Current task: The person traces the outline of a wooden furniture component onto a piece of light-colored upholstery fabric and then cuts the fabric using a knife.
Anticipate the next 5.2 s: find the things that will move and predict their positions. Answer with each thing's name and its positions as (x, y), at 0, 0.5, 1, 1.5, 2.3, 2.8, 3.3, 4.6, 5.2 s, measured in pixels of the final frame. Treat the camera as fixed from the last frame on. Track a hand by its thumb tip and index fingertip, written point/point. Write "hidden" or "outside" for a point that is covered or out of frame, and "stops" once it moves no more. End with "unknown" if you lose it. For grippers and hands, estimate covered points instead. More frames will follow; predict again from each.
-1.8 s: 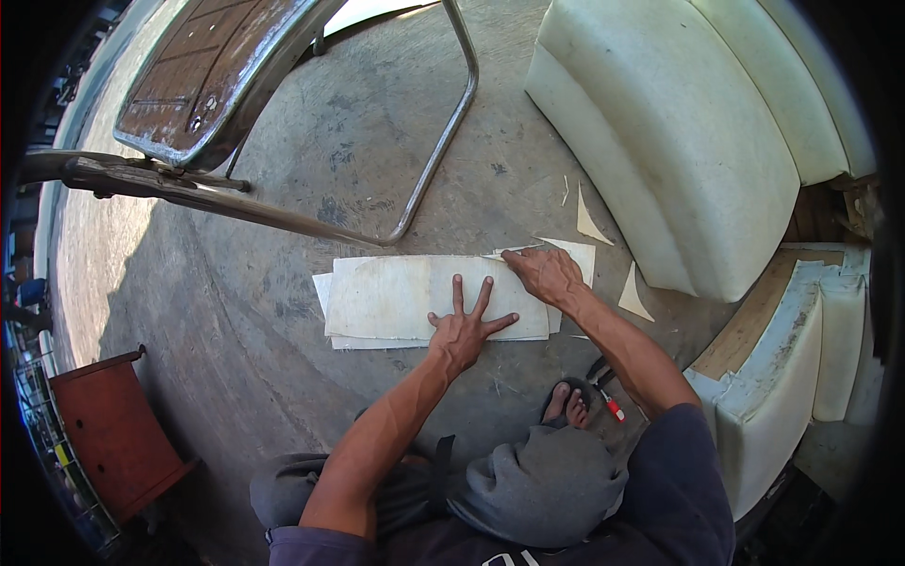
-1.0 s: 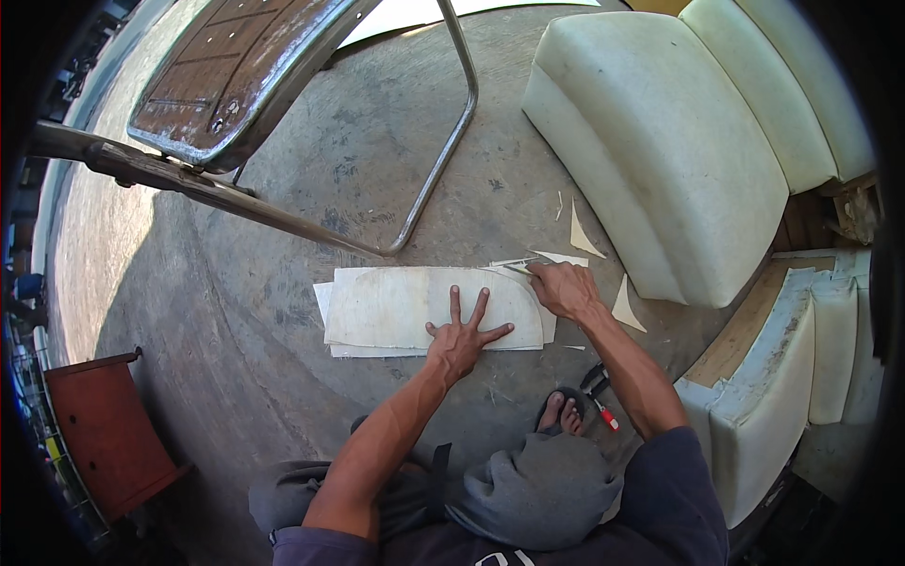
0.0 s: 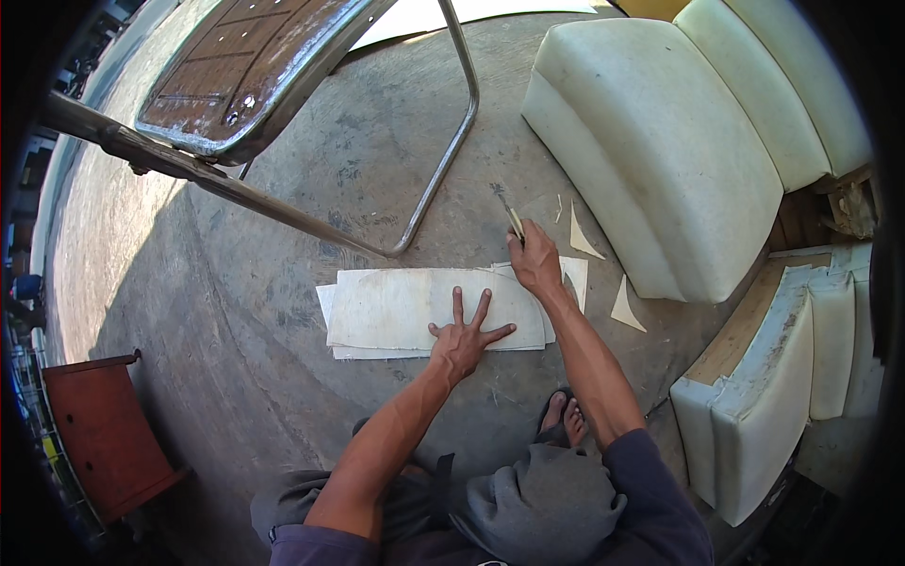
utility knife: (515, 222) (526, 214) (552, 273) (536, 247) (532, 261) (518, 304) (547, 238) (516, 262) (517, 257)
cream panel with curved edge: (431, 308) (435, 312) (469, 316) stops
white rectangular sheet: (426, 354) (421, 358) (476, 324) (477, 308) stops
left hand: (469, 341)/(512, 327) (476, 343)/(511, 316) (515, 301)/(508, 250) (489, 309)/(514, 253) (487, 309)/(519, 262) (487, 310)/(519, 264) (489, 314)/(522, 260) (486, 312)/(503, 249) (488, 290)/(477, 223)
right hand: (509, 238)/(513, 232) (521, 228)/(531, 219) (546, 285)/(556, 275) (527, 263)/(543, 249) (526, 282)/(537, 270) (510, 326)/(523, 313) (539, 251)/(546, 243) (503, 271)/(513, 261) (501, 266)/(511, 255)

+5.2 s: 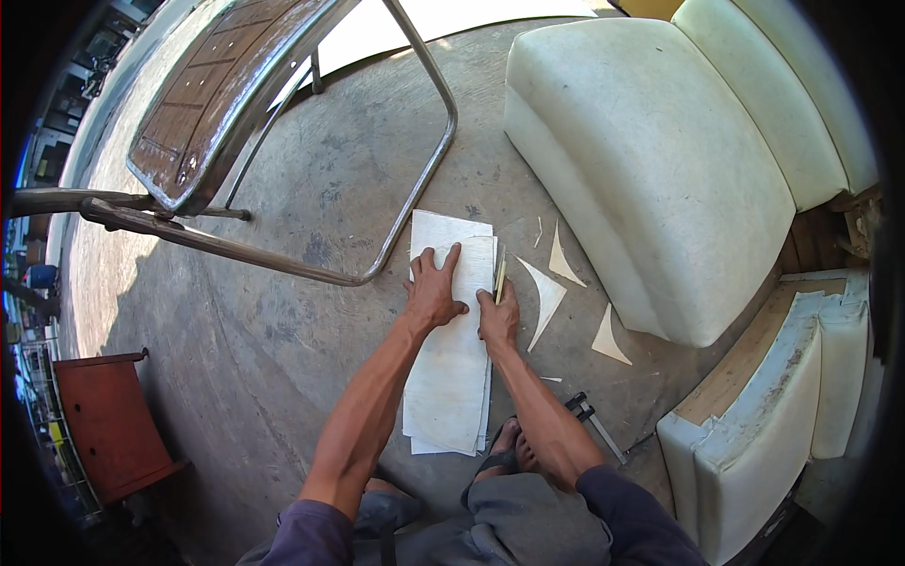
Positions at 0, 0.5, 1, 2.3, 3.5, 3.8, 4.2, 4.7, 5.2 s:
utility knife: (501, 280) (492, 285) (489, 270) (492, 281) (479, 261) (485, 289) (483, 296) (494, 325) (507, 345)
left hand: (465, 314)/(457, 246) (449, 295)/(441, 237) (442, 297)/(435, 240) (443, 292)/(438, 241) (452, 310)/(462, 247) (452, 309)/(462, 245) (452, 309)/(462, 243) (453, 308)/(457, 240) (448, 302)/(438, 249)
right hand: (483, 289)/(495, 278) (478, 292)/(495, 272) (479, 284)/(491, 270) (482, 294)/(488, 280) (479, 282)/(486, 267) (483, 303)/(489, 285) (482, 311)/(490, 292) (489, 337)/(497, 327) (502, 364)/(507, 359)

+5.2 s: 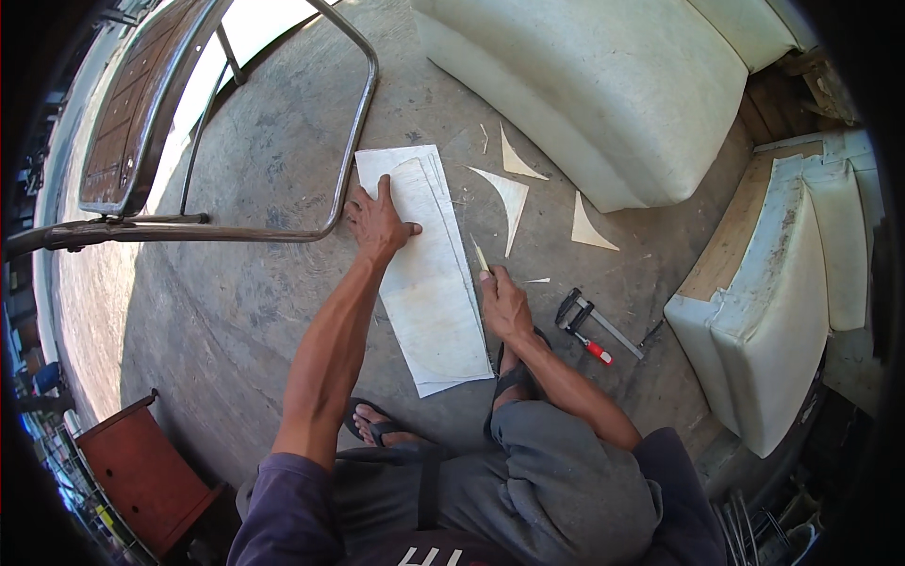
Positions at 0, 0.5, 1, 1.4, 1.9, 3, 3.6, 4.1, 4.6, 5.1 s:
utility knife: (481, 259) (551, 312) (503, 347) (499, 312) (490, 318) (489, 315) (487, 324) (490, 329) (493, 332) (496, 337)
cream panel with curved edge: (427, 273) (429, 273) (423, 279) (419, 266) (415, 267) (416, 266) (413, 263) stops
left hand: (410, 234)/(386, 186) (458, 279)/(440, 222) (450, 291)/(452, 237) (436, 264)/(432, 217) (427, 289)/(457, 262) (421, 301)/(454, 275) (439, 319)/(458, 277) (443, 321)/(461, 280) stops
right hand: (481, 278)/(486, 274) (545, 331)/(543, 332) (486, 359)/(499, 359) (487, 327)/(498, 326) (481, 333)/(494, 330) (485, 328)/(494, 329) (485, 339)/(493, 335) (491, 345)/(498, 342) (490, 347)/(499, 343) (496, 355)/(505, 353)

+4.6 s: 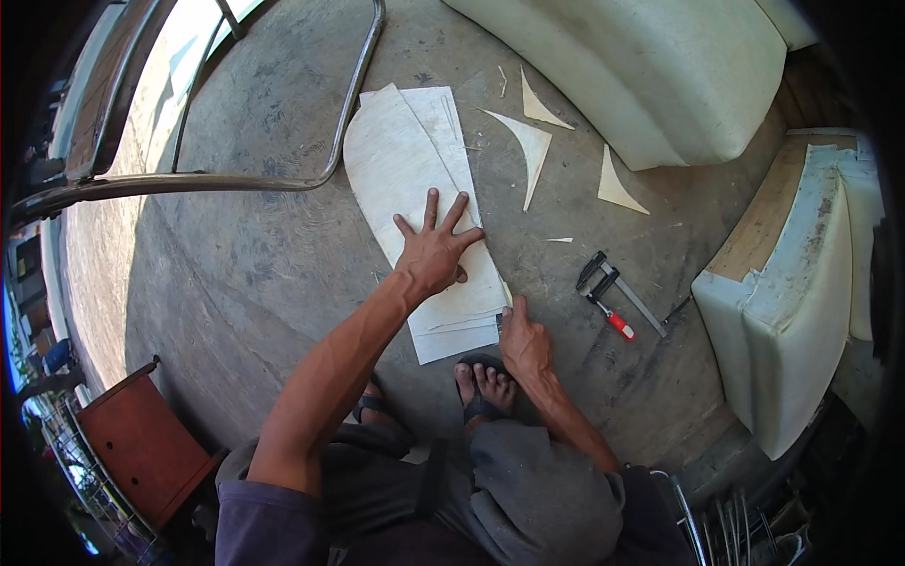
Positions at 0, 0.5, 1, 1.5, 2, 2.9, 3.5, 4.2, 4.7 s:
utility knife: (508, 296) (511, 302) (516, 307) (519, 305) (520, 311) (515, 303) (510, 307) (518, 340) (505, 298)
right hand: (504, 312)/(514, 309) (510, 322)/(520, 320) (514, 325)/(525, 322) (517, 328)/(528, 325) (520, 331)/(530, 329) (511, 323)/(524, 321) (510, 329)/(522, 326) (519, 356)/(530, 353) (501, 314)/(513, 316)

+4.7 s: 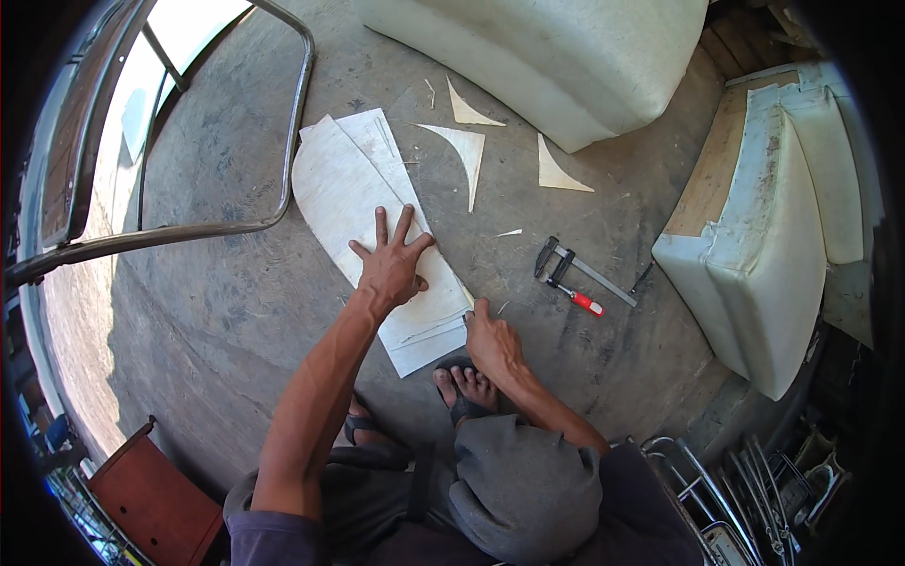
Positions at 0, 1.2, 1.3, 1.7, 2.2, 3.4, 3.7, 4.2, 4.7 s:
utility knife: (470, 299) (475, 276) (479, 275) (494, 276) (500, 260) (452, 226) (456, 234) (468, 255) (427, 210)
cream panel with curved edge: (378, 233) (379, 232) (378, 233) (386, 235) (363, 246) (374, 314) (375, 316) (374, 319) (377, 295)
left hand: (418, 290)/(429, 246) (416, 290)/(428, 242) (417, 288)/(429, 240) (421, 286)/(444, 250) (424, 289)/(424, 260) (420, 262)/(388, 260) (421, 264)/(390, 262) (418, 266)/(391, 266) (388, 236)/(360, 241)
right hand: (468, 315)/(481, 315) (462, 306)/(478, 296) (463, 304)/(475, 296) (475, 300)/(475, 299) (488, 285)/(486, 280) (464, 248)/(469, 239) (471, 257)/(478, 247) (477, 276)/(484, 267) (439, 228)/(447, 215)

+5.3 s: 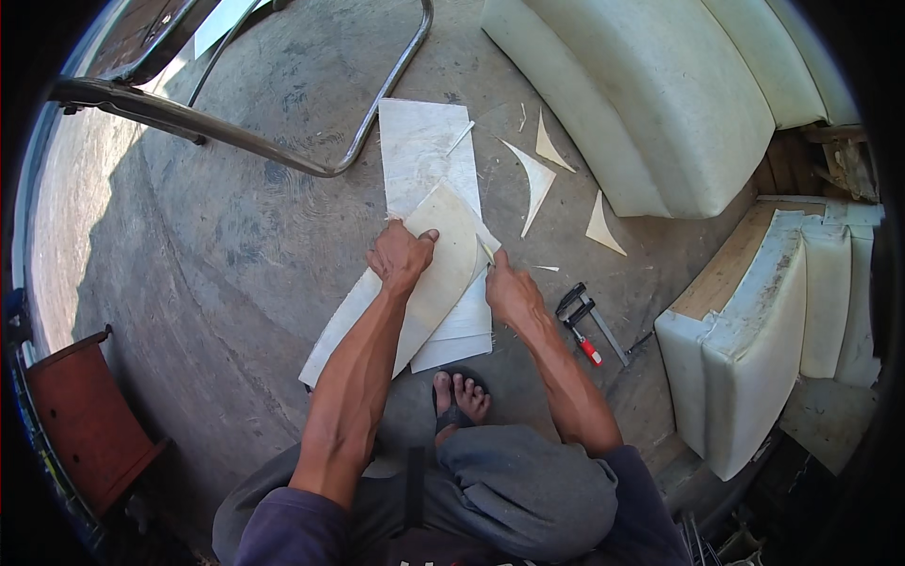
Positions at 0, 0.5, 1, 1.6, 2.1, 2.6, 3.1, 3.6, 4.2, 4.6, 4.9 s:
utility knife: (488, 250) (484, 240) (481, 271) (473, 292) (493, 244) (457, 202) (454, 194) (463, 220) (462, 231) (465, 248) (462, 267)
cream panel with curved edge: (406, 289) (421, 282) (424, 282) (421, 285) (420, 278) (363, 266) (362, 265) (359, 267) (390, 268) (395, 270) (399, 270)
white rectangular sheet: (440, 229) (440, 229) (440, 229) (431, 220) (434, 225) (426, 217) stops
left hand: (433, 236)/(403, 231) (428, 224)/(395, 221) (425, 224)/(393, 221) (425, 223)/(388, 219) (429, 222)/(398, 221) (412, 223)/(385, 207) (414, 224)/(386, 209) (415, 222)/(387, 210) (410, 219)/(380, 209) stops
right hand: (493, 274)/(500, 269) (491, 260)/(499, 255) (478, 293)/(491, 289) (465, 314)/(477, 310) (489, 263)/(500, 265) (458, 215)/(468, 218) (464, 216)/(470, 212) (470, 246)/(478, 240) (465, 255)/(474, 248) (468, 272)/(479, 269) (457, 289)/(470, 287)

